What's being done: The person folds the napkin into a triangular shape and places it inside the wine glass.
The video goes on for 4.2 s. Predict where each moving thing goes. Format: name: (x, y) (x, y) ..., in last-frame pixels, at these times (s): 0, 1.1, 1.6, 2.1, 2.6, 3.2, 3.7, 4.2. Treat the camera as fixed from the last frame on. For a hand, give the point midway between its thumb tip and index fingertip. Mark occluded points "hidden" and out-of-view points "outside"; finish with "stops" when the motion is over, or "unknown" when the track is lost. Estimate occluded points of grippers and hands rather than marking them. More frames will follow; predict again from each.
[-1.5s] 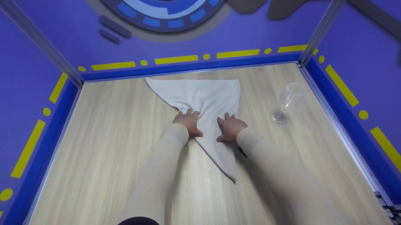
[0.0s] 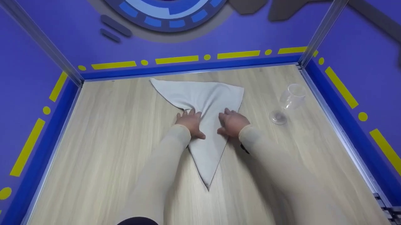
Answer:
right hand: (221, 127) (226, 125) (228, 123) (228, 123) (229, 129) (231, 122) (230, 119) (231, 126)

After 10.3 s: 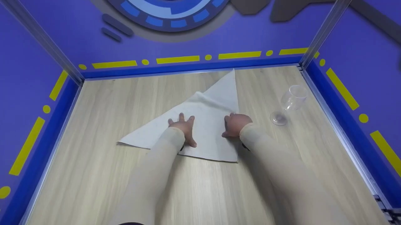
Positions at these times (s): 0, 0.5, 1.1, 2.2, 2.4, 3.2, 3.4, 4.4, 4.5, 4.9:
left hand: (197, 132) (203, 133) (197, 134) (194, 135) (194, 136) (201, 151) (202, 154) (201, 160) (202, 162) (206, 160)
right hand: (228, 132) (226, 127) (228, 129) (221, 133) (221, 135) (218, 144) (218, 150) (215, 159) stops

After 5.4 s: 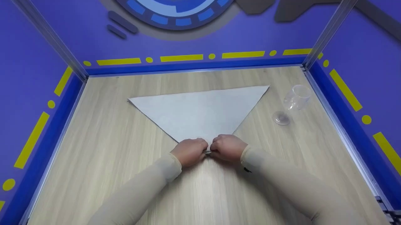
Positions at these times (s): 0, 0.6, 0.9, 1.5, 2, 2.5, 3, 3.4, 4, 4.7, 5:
left hand: (206, 155) (203, 151) (202, 151) (202, 153) (202, 151) (201, 148) (201, 147) (202, 151) (200, 145) stops
right hand: (215, 156) (216, 150) (216, 150) (215, 150) (215, 152) (217, 148) (215, 147) (214, 151) (214, 146) stops

